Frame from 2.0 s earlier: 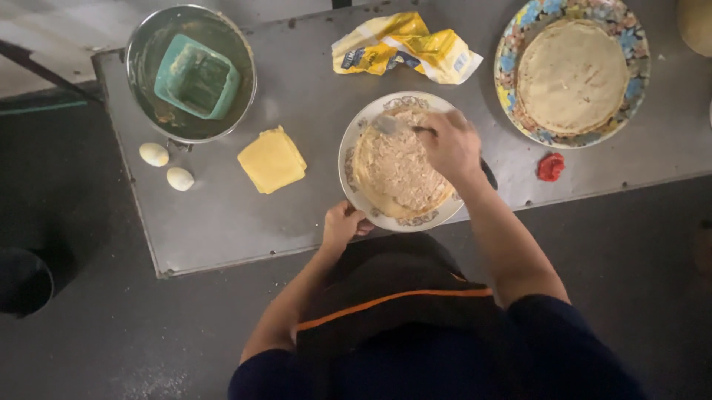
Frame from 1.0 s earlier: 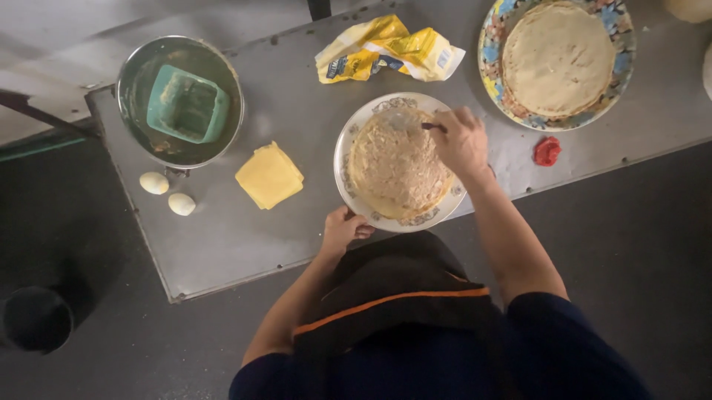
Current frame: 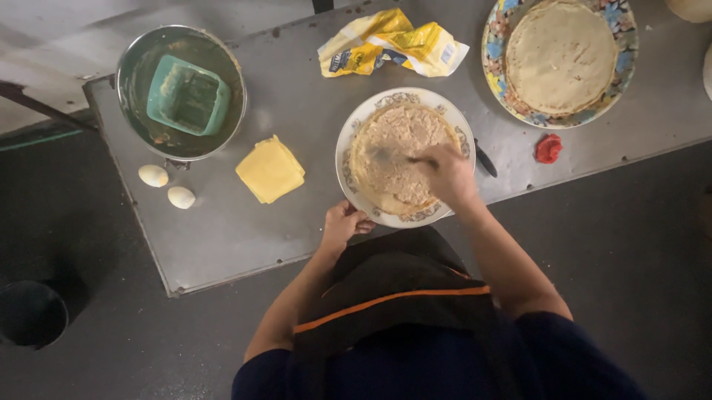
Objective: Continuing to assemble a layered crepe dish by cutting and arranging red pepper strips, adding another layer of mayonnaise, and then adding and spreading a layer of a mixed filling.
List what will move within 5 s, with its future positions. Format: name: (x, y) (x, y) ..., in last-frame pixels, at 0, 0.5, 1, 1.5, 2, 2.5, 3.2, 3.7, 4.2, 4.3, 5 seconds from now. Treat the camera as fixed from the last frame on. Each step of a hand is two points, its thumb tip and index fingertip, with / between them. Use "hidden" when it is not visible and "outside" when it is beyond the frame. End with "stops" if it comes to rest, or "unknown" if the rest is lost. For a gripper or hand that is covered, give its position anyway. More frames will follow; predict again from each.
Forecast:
metal spoon with dark handle: (407, 159) (398, 168) (406, 145) (397, 168) (395, 171) (393, 135) (416, 154) (391, 167) (403, 163) (428, 135) (424, 126)
white plate of layered crepes with filling: (405, 158) (405, 157) (405, 158) (405, 159) (396, 153) (394, 150) stops
left hand: (367, 213)/(365, 209) (367, 213)/(366, 209) (367, 213)/(366, 210) (368, 213)/(367, 211) (348, 196)/(348, 194) (340, 198)/(337, 190) (363, 215)/(359, 208) (365, 216)/(362, 209) (375, 216)/(370, 210) (378, 215)/(373, 210) (382, 214)/(375, 204)
right hand: (417, 164)/(418, 157) (410, 178)/(413, 170) (417, 148)/(418, 145) (407, 174)/(409, 167) (400, 178)/(401, 170) (404, 140)/(406, 135) (428, 159)/(429, 155) (402, 169)/(401, 164) (416, 161)/(414, 153) (438, 147)/(438, 138) (431, 137)/(433, 131)

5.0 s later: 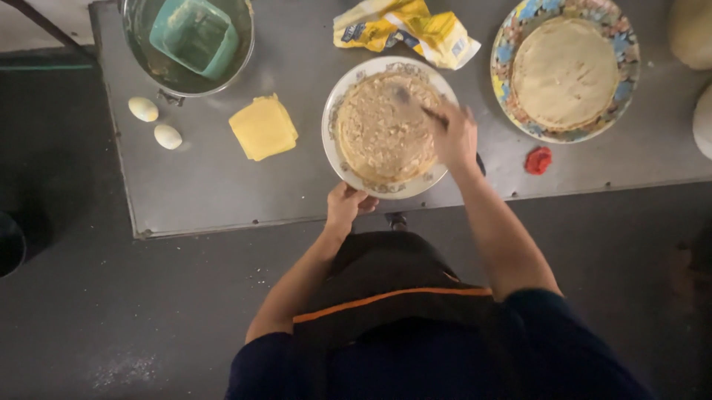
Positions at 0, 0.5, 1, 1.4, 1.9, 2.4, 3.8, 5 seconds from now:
metal spoon with dark handle: (423, 109) (405, 153) (398, 164) (388, 176) (390, 179) (378, 158) (410, 166) (413, 144)
right hand: (428, 122)/(431, 116) (411, 162)/(416, 156) (406, 176)/(410, 168) (395, 187)/(399, 179) (396, 190)/(399, 182) (387, 169)/(386, 160) (423, 172)/(422, 168) (425, 137)/(421, 134)

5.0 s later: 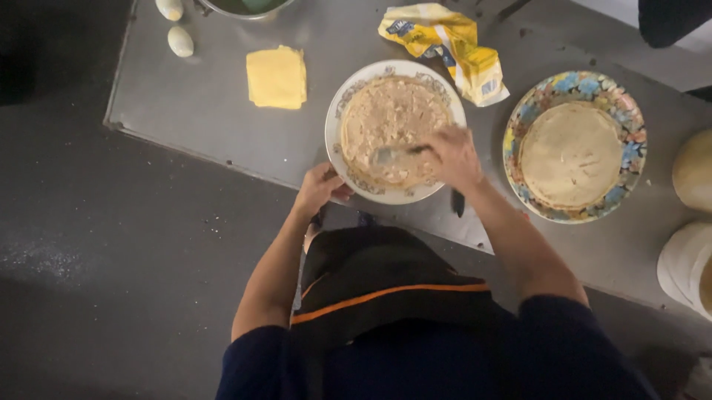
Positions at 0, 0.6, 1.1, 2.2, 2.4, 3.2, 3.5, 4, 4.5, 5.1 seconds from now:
metal spoon with dark handle: (408, 151) (396, 129) (392, 100) (395, 112) (441, 120) (469, 117) (463, 111) (474, 144) (468, 160) (433, 162)
left hand: (345, 177)/(345, 170) (343, 174)/(344, 170) (344, 173)/(344, 170) (343, 173)/(345, 170) (345, 171)/(346, 169) (345, 173)/(346, 169) (346, 172)/(347, 168) (350, 170)/(350, 170) (354, 170)/(353, 172) (358, 183)/(357, 181)
right hand: (422, 149)/(420, 145) (406, 129)/(403, 123) (403, 103)/(400, 100) (413, 123)/(412, 115) (443, 133)/(445, 127) (474, 126)/(476, 121) (473, 120)/(475, 114) (480, 152)/(483, 145) (471, 168)/(476, 162) (440, 172)/(439, 165)

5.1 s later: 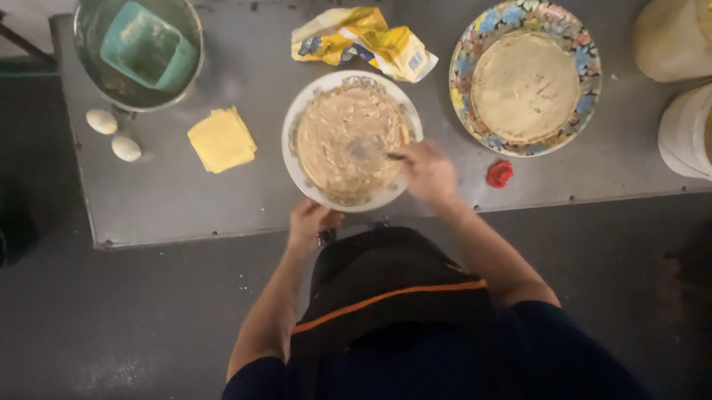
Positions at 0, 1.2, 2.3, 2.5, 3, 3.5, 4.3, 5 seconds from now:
metal spoon with dark handle: (387, 154) (362, 138) (427, 151) (423, 126) (411, 187) (390, 177) (369, 196) (389, 152)
white plate of layered crepes with filling: (353, 141) (366, 145) (368, 144) (367, 145) (367, 144) (369, 145) (367, 141) (364, 146)
left hand: (331, 201)/(331, 199) (306, 174)/(307, 174) stops
right hand: (397, 161)/(394, 155) (373, 143)/(372, 136) (432, 163)/(437, 156) (432, 138)/(437, 132) (422, 194)/(423, 187) (400, 190)/(403, 184) (374, 210)/(379, 203) (383, 167)/(390, 160)

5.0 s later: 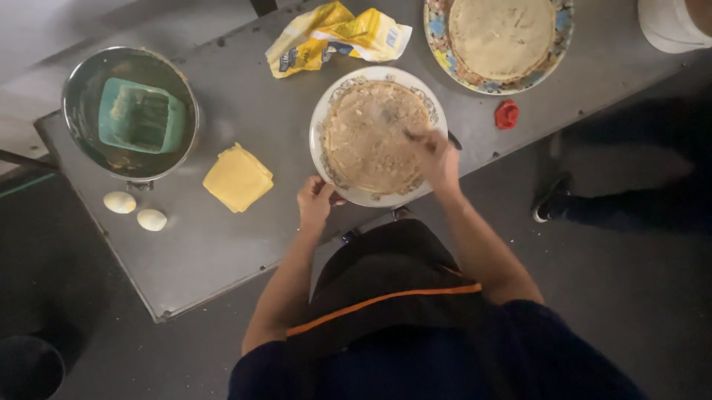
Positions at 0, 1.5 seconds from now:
metal spoon with dark handle: (407, 132) (426, 118)
white plate of layered crepes with filling: (378, 137) (357, 135)
left hand: (333, 183)/(332, 182) (296, 160)/(295, 156)
right hand: (407, 148)/(411, 140) (437, 130)/(439, 122)

